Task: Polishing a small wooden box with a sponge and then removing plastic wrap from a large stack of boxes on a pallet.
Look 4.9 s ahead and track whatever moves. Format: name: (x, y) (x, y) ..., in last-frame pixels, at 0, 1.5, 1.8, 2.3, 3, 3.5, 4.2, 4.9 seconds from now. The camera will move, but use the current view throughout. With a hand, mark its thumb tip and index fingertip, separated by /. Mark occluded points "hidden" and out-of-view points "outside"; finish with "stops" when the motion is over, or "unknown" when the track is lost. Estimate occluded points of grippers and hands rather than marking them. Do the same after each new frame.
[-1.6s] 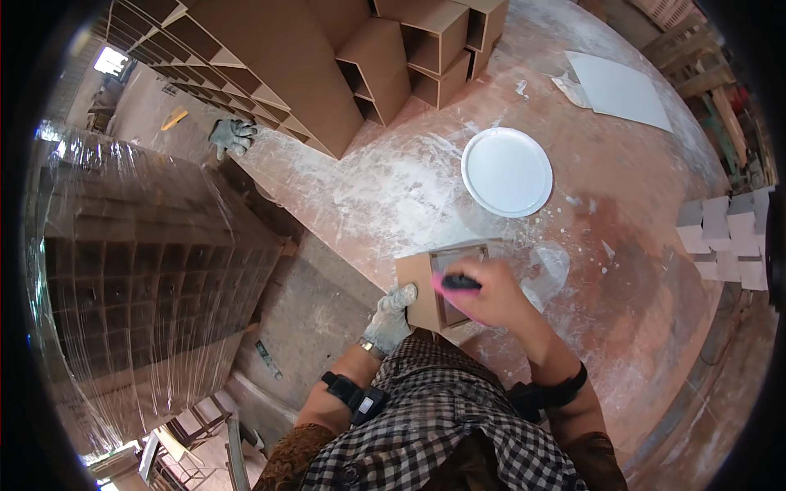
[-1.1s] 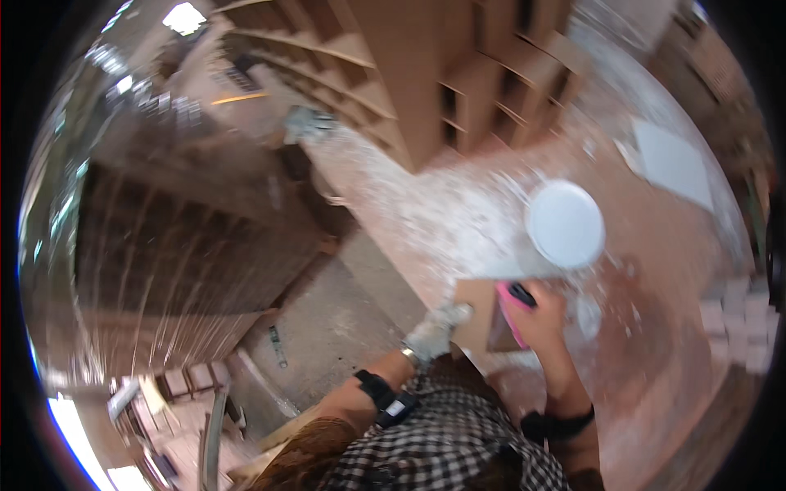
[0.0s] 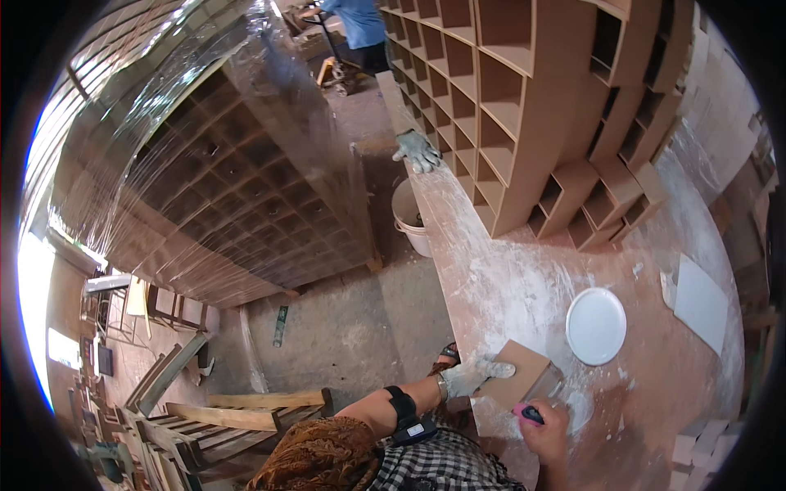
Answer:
pink and black sponge: (528, 412) (528, 417) (514, 410) (529, 423) (528, 427) (558, 394) (554, 413) (547, 401)
right hand: (521, 412)/(527, 405) (525, 423)/(528, 413) (510, 414)/(513, 402) (527, 429)/(527, 419) (528, 436)/(530, 423) (556, 399)/(566, 390) (555, 406)/(563, 396) (562, 390)/(562, 389)

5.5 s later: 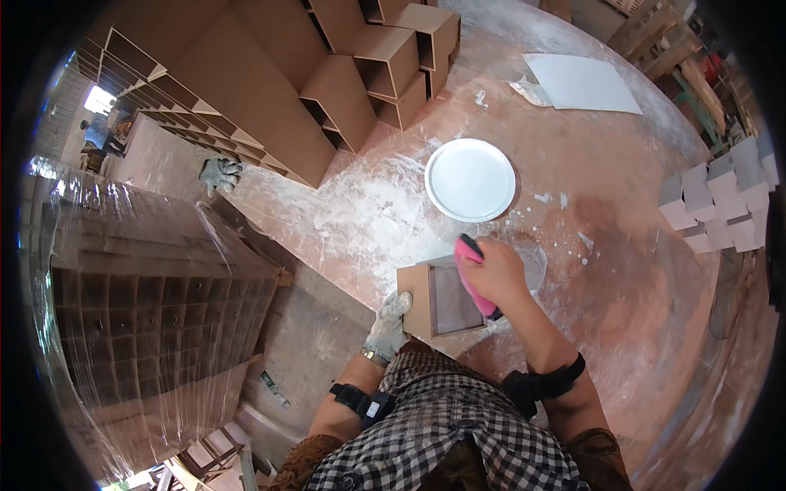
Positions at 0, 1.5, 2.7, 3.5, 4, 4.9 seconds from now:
small wooden box: (436, 297) (435, 273) (447, 268) (499, 245) (487, 261) hidden
pink and black sponge: (473, 275) (471, 324) (506, 309) hidden hidden hidden
left hand: (410, 296)/(421, 284) (413, 284)/(416, 273) (425, 271)/(438, 257) (494, 254)/(491, 249) (422, 291)/(419, 284) unknown
right hand: (468, 260)/(476, 257) (471, 304)/(475, 296) (505, 307)/(501, 294) (494, 232)/(495, 214) (524, 231)/(528, 214) (74, 228)/(66, 211)

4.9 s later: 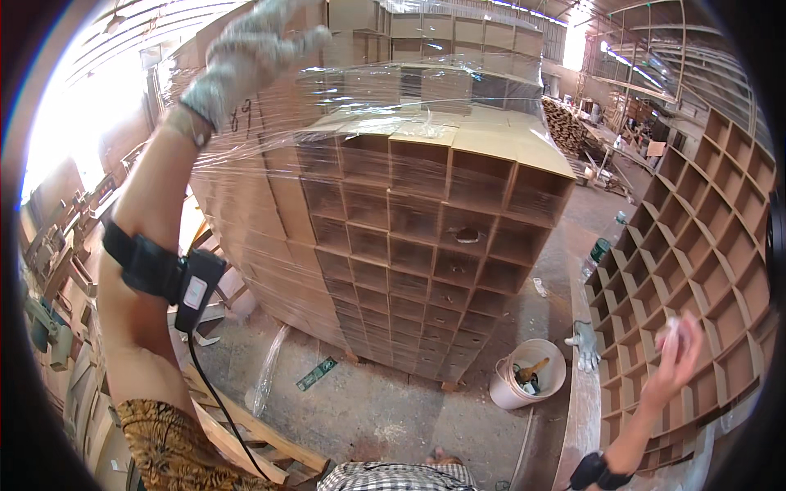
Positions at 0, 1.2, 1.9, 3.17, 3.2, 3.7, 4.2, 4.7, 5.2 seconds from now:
clear plastic wrap: (387, 196) (370, 176) (338, 184) (384, 207) (388, 210) (425, 218) (403, 176) (394, 197) (373, 169)
left hand: (328, 39)/outside (389, 46)/(388, 38) (376, 63)/(375, 60) (410, 99)/(390, 101) (409, 100)/(389, 101) (396, 120)/(381, 119) (423, 47)/(417, 47) (427, 63)/(412, 69) (386, 129)/(383, 128)
right hand: (675, 336)/(686, 317) (412, 50)/(408, 39) (435, 39)/(440, 38) (448, 56)/(453, 59) (450, 56)/(454, 60) (466, 62)/(471, 67) (466, 42)/(462, 42) (442, 40)/(450, 50) (447, 39)/(455, 49)

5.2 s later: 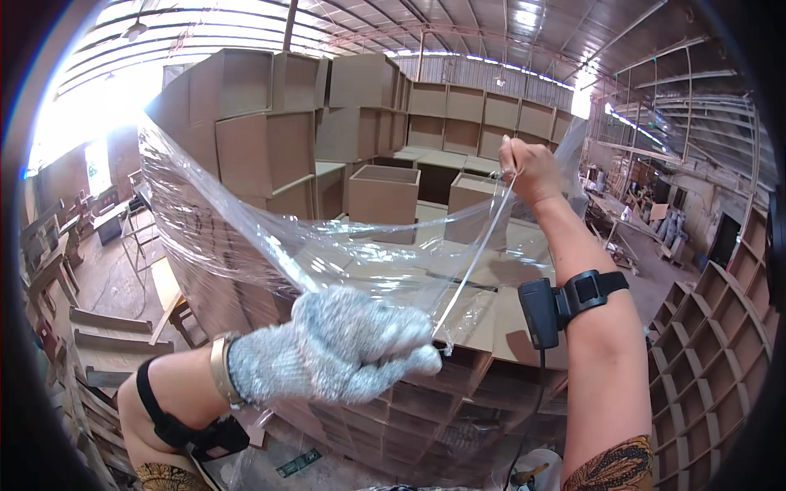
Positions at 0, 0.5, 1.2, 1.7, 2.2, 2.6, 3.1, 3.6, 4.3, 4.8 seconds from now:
clear plastic wrap: (387, 276) (359, 306) (420, 312) (413, 319) (370, 357) (300, 403) (359, 377) (264, 376) (269, 393) (295, 414)
left hand: (423, 366)/(417, 352) (277, 435)/(309, 412) (414, 227)/(409, 207) (411, 248)/(399, 242) (275, 413)/(282, 382) (124, 408)/(120, 405) (135, 407)/(133, 406) (161, 403)/(160, 402) (206, 445)/(217, 430) (372, 468)/(356, 458)
right hand: (504, 144)/(512, 158) (543, 165)/(546, 170) (510, 225)/(505, 207) (500, 199)/(510, 200) (541, 174)/(537, 170) (687, 165)/(685, 169) (694, 324)/(697, 318) (445, 402)/(453, 363) (401, 446)/(411, 444) (395, 443)/(412, 449)

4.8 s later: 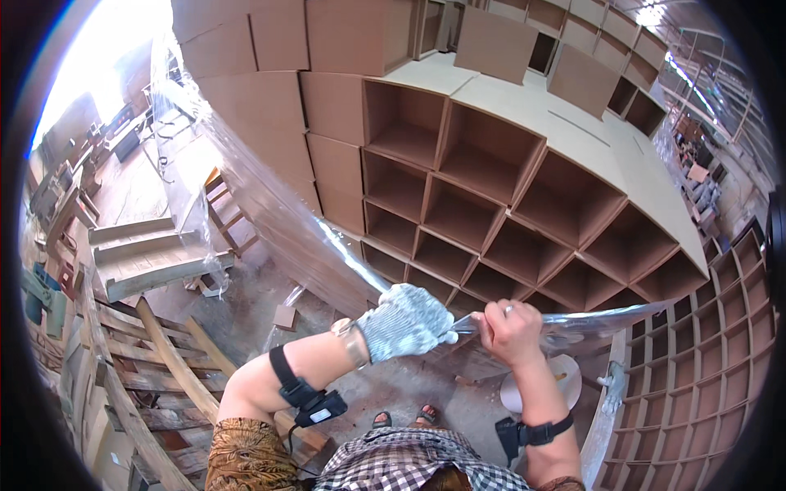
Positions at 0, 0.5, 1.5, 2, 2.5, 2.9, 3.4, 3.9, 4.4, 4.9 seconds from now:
clear plastic wrap: (362, 273) (381, 332) (440, 328) (482, 350) (478, 362) (453, 360) (454, 372) (449, 366) (357, 339) (384, 346)
left hand: (449, 340)/(429, 328) (355, 410)/(339, 404) (435, 329)/(456, 292) (406, 330)/(403, 326) (467, 373)/(469, 366) (430, 382)/(430, 379) (323, 409)/(313, 405) (311, 424)/(300, 417) (330, 458)/(315, 447) (378, 423)/(391, 410)
right hand: (479, 309)/(496, 318) (486, 304)/(499, 311) (478, 359)/(491, 348) (552, 425)/(560, 428) (501, 371)/(499, 365) (511, 394)/(513, 393) (579, 394)/(582, 396) (600, 369)/(603, 364) (449, 387)/(444, 368) (437, 379)/(441, 375)

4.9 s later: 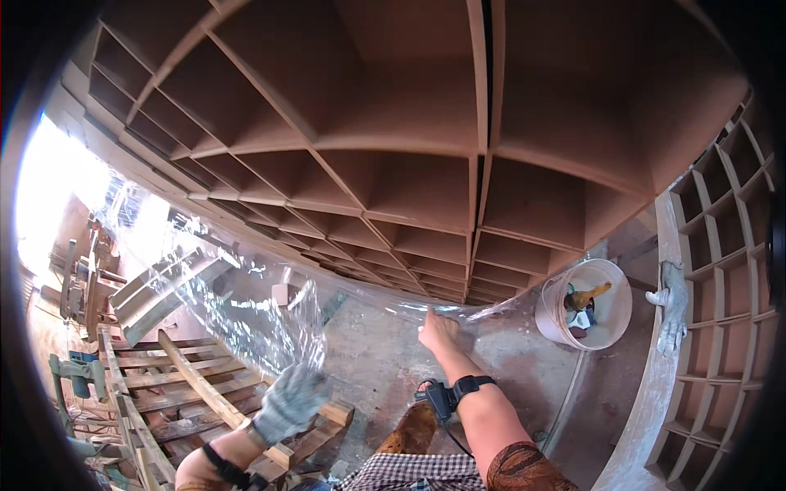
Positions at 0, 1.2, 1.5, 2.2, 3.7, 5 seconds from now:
clear plastic wrap: (319, 307) (371, 311) (361, 312) (395, 323) (343, 328) (242, 302)
left hand: (314, 407)/(322, 390) (395, 356)/(390, 352) (396, 358)/(390, 355) (318, 381)/(312, 381) (375, 403)/(367, 397) (331, 403)/(333, 395)
right hand: (420, 329)/(427, 321) (444, 333)/(440, 321) (420, 339)/(420, 322) (517, 360)/(522, 363) (452, 351)/(456, 350) (531, 400)/(533, 398)

